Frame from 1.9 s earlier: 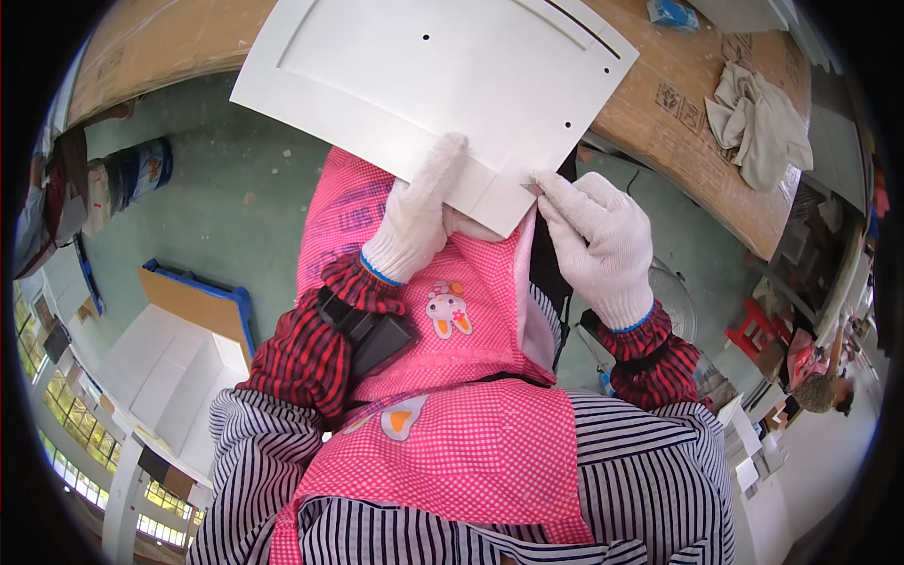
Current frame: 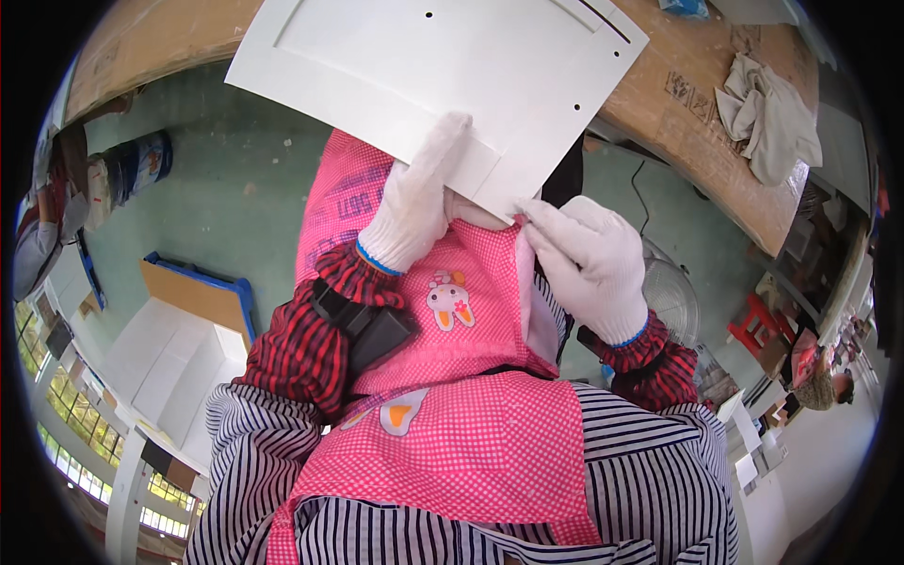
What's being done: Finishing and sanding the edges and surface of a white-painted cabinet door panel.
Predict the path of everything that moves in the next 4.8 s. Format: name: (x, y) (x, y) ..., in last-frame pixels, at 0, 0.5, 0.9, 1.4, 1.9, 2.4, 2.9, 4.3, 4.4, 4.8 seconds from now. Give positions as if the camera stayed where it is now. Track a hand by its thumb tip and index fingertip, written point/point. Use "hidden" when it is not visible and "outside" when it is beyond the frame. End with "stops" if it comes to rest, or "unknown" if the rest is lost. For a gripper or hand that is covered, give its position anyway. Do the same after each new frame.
white cabinet door panel: hidden (433, 45) (432, 49) (426, 58) (420, 60) (426, 51) (435, 51) (449, 71) stops
black-handled scraper knife: (520, 216) (517, 222) (595, 104) (536, 157) (629, 58) (658, 84) (621, 96) (619, 109) (664, 107) (681, 98)
right hand: (534, 241)/(521, 214) (539, 236)/(524, 210) (606, 129)/(598, 101) (588, 150)/(570, 123) (630, 89)/(622, 63) (657, 101)/(661, 74) (621, 126)/(621, 95) (627, 129)/(632, 104) (655, 123)/(660, 102) (674, 113)/(677, 93)

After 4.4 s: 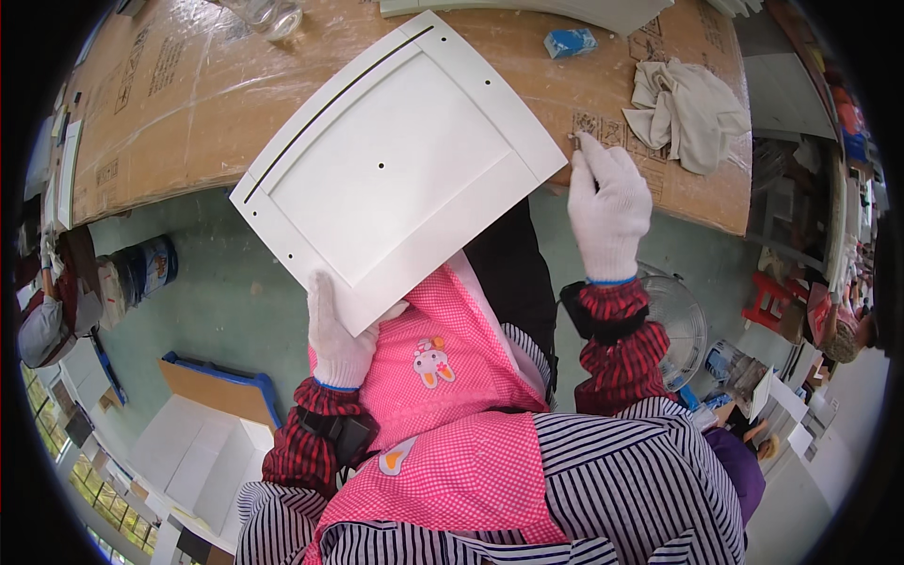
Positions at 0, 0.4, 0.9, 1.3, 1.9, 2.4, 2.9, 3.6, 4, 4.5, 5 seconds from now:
black-handled scraper knife: (578, 143) (591, 128) (601, 133) (562, 156) (570, 159) (575, 160) (573, 162) (568, 165) (570, 154) (563, 152) (516, 190)
left hand: (316, 273)/(342, 251) (322, 274)/(346, 254) (356, 286)/(362, 263) (368, 287)/(361, 265) (340, 273)/(370, 267) (344, 275)/(371, 269) (344, 273)/(369, 263) stops
right hand: (573, 161)/(573, 139) (589, 145)/(586, 124) (596, 147)/(595, 130) (571, 177)/(566, 154) (576, 185)/(573, 156) (580, 186)/(578, 156) (578, 186)/(577, 158) (576, 189)/(574, 161) (572, 179)/(571, 153) (569, 178)/(568, 151) (522, 218)/(517, 193)

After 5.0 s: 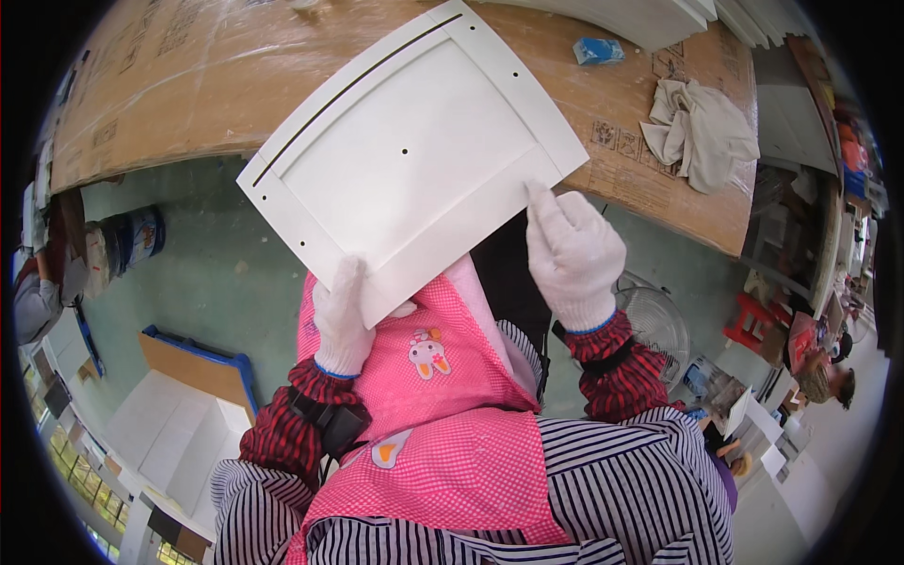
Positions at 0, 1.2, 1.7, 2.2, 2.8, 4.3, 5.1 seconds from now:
white cabinet door panel: (410, 157) (431, 155) (429, 158) (428, 160) (430, 156) (428, 156) (435, 150)
black-handled scraper knife: (530, 189) (453, 217) (493, 190) (507, 200) (503, 204) (589, 136) (503, 191)
left hand: (344, 254)/(375, 248) (346, 242)/(395, 237) (358, 240)/(421, 249) (352, 240)/(418, 246) (350, 237)/(421, 246) (357, 235)/(418, 239) (289, 228)/(360, 189)
right hand: (532, 218)/(531, 191) (478, 240)/(454, 213) (503, 213)/(491, 185) (519, 227)/(507, 194) (515, 231)/(504, 201) (575, 166)/(567, 137) (512, 214)/(499, 186)

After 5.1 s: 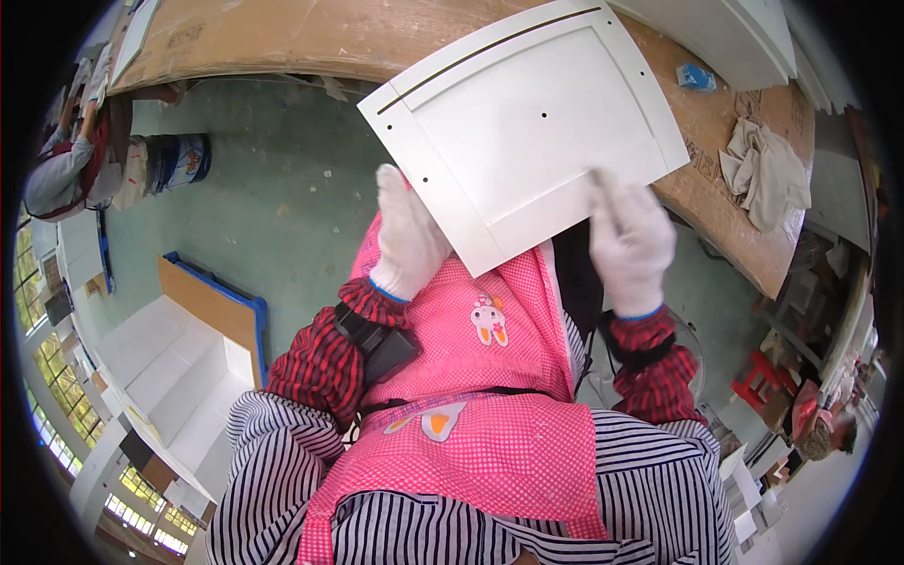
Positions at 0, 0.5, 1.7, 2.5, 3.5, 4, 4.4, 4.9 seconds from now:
white cabinet door panel: (534, 126) (500, 110) (507, 123) (507, 123) (507, 122) (503, 120) stops
black-handled scraper knife: (595, 178) (691, 150) (560, 218) (556, 236) (543, 248) (652, 186) (589, 220) (614, 207)
left hand: (371, 162)/(446, 147) (358, 147)/(388, 130) (488, 206)/(511, 261) (486, 202)/(505, 272) (485, 211)/(504, 252) (483, 208)/(504, 254) (472, 205)/(495, 233) (471, 205)/(496, 231)
right hand: (598, 202)/(593, 172) (691, 163)/(695, 144) (580, 239)/(574, 205) (569, 259)/(565, 227) (554, 275)/(549, 239) (633, 219)/(640, 188) (605, 252)/(594, 213) (619, 239)/(617, 201)

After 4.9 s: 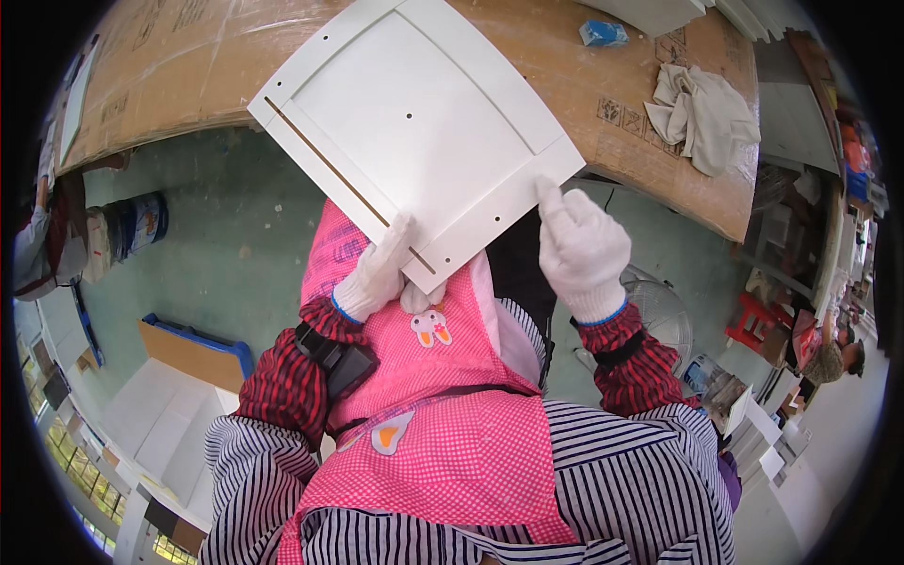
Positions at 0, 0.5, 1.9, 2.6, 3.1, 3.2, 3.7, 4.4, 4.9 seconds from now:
black-handled scraper knife: (540, 186) (530, 190) (561, 163) (561, 148) (499, 201) (505, 197) (570, 151) (589, 149) (419, 279)
left hand: (400, 214)/(433, 234) (405, 214)/(438, 245) (401, 204)/(444, 261) (408, 209)/(444, 256) (410, 208)/(449, 253) (409, 206)/(449, 256) (409, 210)/(447, 251) (406, 206)/(446, 257) (395, 195)/(443, 221)
right hand: (553, 218)/(541, 179) (542, 219)/(528, 182) (566, 202)/(559, 164) (565, 177)/(563, 142) (527, 222)/(511, 184) (526, 223)/(509, 186) (567, 190)/(558, 155) (587, 177)/(584, 149) (460, 293)/(432, 263)

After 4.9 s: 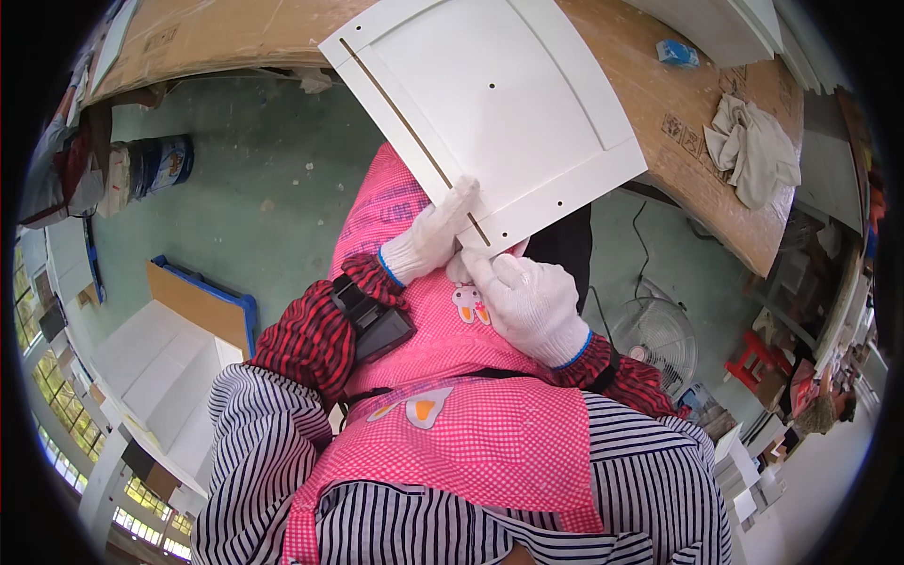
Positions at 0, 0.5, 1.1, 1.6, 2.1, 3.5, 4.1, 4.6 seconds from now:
white cabinet door panel: (489, 99) (494, 97) (498, 97) (499, 96) (492, 94) (438, 106) stops
black-handled scraper knife: (465, 254) (493, 232) (465, 229) (464, 231) (559, 192) (660, 82) (648, 94) (648, 94)
left hand: (452, 167)/(492, 202) (442, 159)/(491, 166) (450, 160)/(495, 168) (453, 171)/(490, 173) (464, 182)/(480, 177) (396, 195)/(421, 143) (405, 191)/(423, 143) (395, 189)/(419, 143)
right hand: (503, 275)/(483, 240) (507, 264)/(488, 234) (489, 260)/(466, 219) (490, 265)/(466, 223) (561, 219)/(557, 182) (658, 104)/(663, 82) (495, 75)/(502, 3) (582, 258)/(580, 229)

